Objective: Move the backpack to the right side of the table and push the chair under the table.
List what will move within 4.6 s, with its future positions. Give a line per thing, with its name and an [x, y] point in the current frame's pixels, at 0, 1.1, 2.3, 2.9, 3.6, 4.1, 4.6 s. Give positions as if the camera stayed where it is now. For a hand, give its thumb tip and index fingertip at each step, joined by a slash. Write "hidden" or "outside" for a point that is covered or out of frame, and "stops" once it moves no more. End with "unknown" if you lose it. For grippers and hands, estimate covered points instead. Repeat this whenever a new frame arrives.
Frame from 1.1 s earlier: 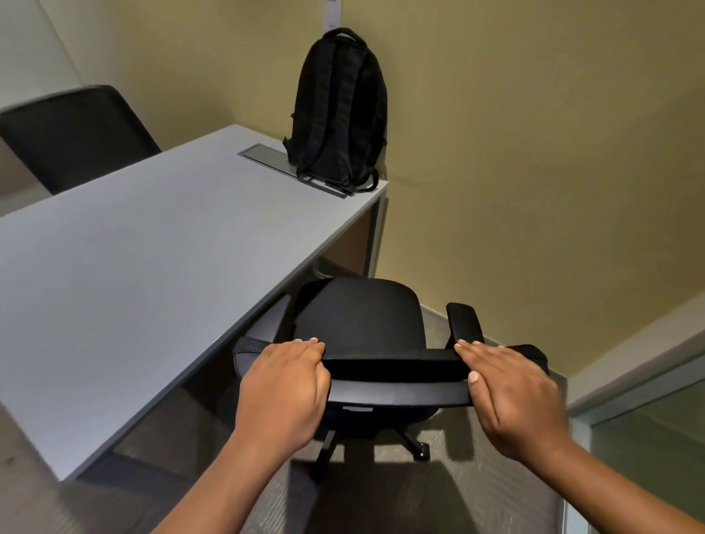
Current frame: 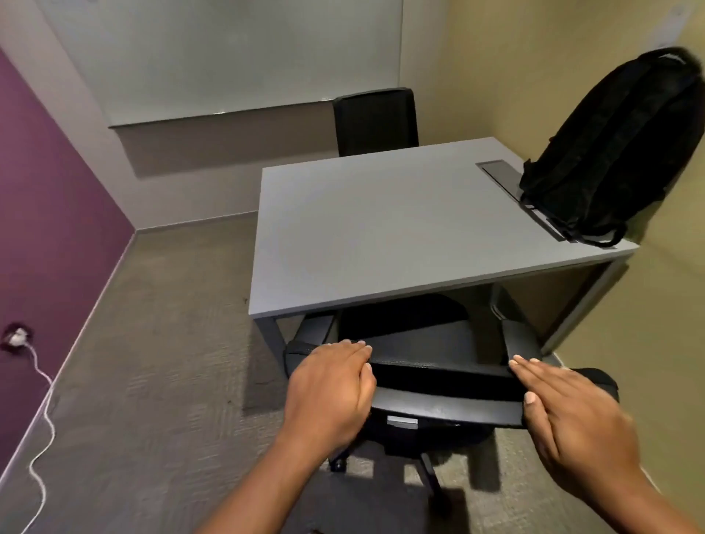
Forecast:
black office chair with grey bar: [432, 388] [442, 352] [428, 285] [412, 265] [406, 265] [408, 268] [407, 276]
left hand: [366, 365]/[368, 352] [391, 322]/[383, 329] [378, 275]/[373, 270] [365, 251]/[362, 248] [361, 253]/[361, 250] [367, 245]/[363, 251] [374, 243]/[366, 232]
right hand: [528, 393]/[517, 369] [521, 328]/[505, 313] [476, 261]/[464, 257] [456, 242]/[448, 238] [453, 239]/[445, 236] [448, 232]/[436, 226] [429, 239]/[423, 228]

